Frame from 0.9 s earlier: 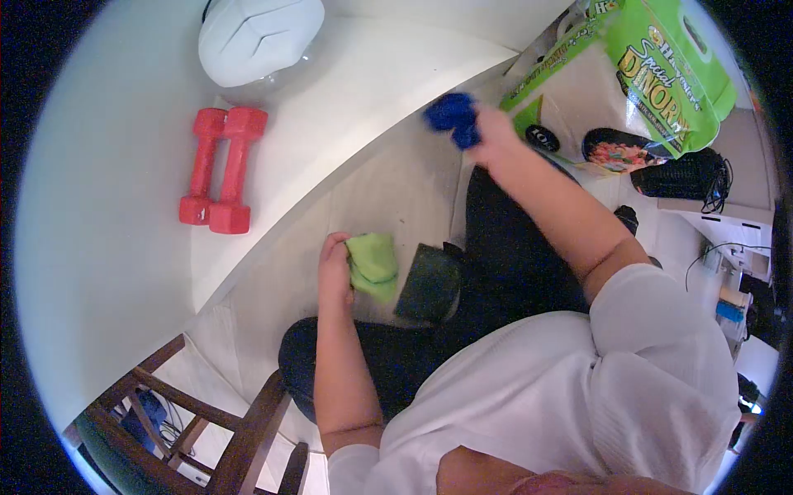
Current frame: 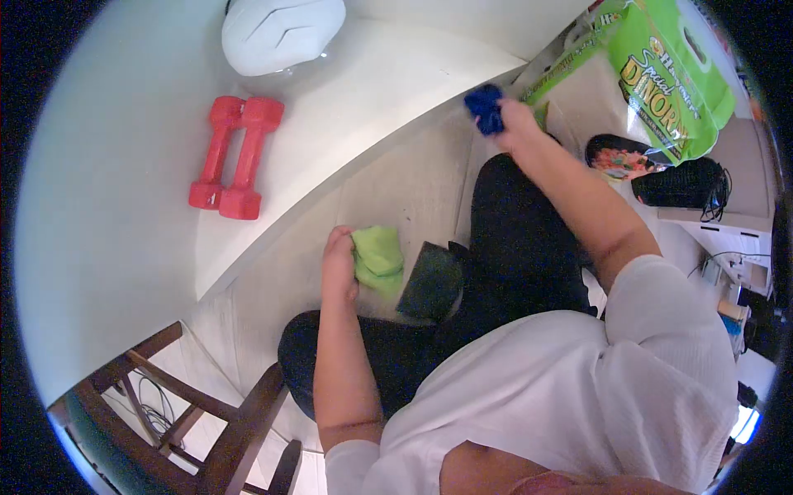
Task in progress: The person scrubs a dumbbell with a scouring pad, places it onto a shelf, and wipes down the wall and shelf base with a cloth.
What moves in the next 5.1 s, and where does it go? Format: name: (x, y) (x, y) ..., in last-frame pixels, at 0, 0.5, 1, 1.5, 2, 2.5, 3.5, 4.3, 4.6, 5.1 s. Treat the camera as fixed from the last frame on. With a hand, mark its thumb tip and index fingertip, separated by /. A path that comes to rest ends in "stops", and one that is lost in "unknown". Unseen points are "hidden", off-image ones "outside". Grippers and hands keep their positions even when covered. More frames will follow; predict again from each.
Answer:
blue cloth: (484, 108) (412, 222) (359, 206) (420, 200) (419, 214) (499, 87) (334, 196) (419, 128) (412, 136) (500, 81)
light green cloth: (379, 257) (368, 254) (344, 245) (330, 259) (372, 303) (357, 280) (337, 259) (344, 251) (349, 253) (351, 255)
left hand: (352, 240)/(358, 230) (341, 235)/(350, 227) (309, 236)/(319, 226) (293, 247)/(309, 235) (363, 259)/(365, 250) (333, 241)/(341, 242) (300, 237)/(312, 234) (303, 231)/(316, 227) (311, 229)/(323, 227) (316, 230)/(327, 231)
right hand: (490, 98)/(480, 97) (412, 195)/(392, 198) (379, 179)/(376, 184) (431, 178)/(425, 188) (431, 191)/(424, 203) (505, 76)/(496, 75) (354, 204)/(360, 187) (417, 132)/(431, 115) (420, 123)/(428, 117) (499, 57)/(496, 63)

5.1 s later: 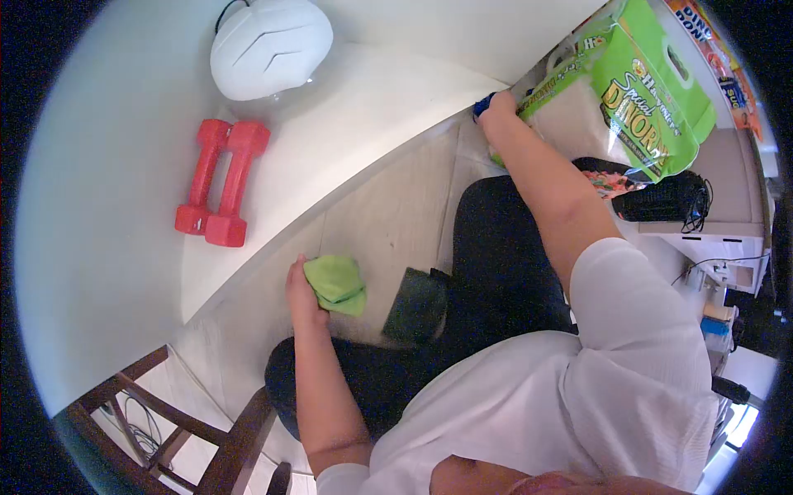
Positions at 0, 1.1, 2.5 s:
blue cloth: (482, 106) (211, 308) (437, 367)
light green cloth: (336, 283) (248, 287) (421, 427)
left hand: (301, 258)/(312, 260) (235, 310)/(236, 300) (380, 412)/(353, 396)
right hand: (482, 82)/(479, 89) (207, 297)/(205, 301) (451, 337)/(382, 330)

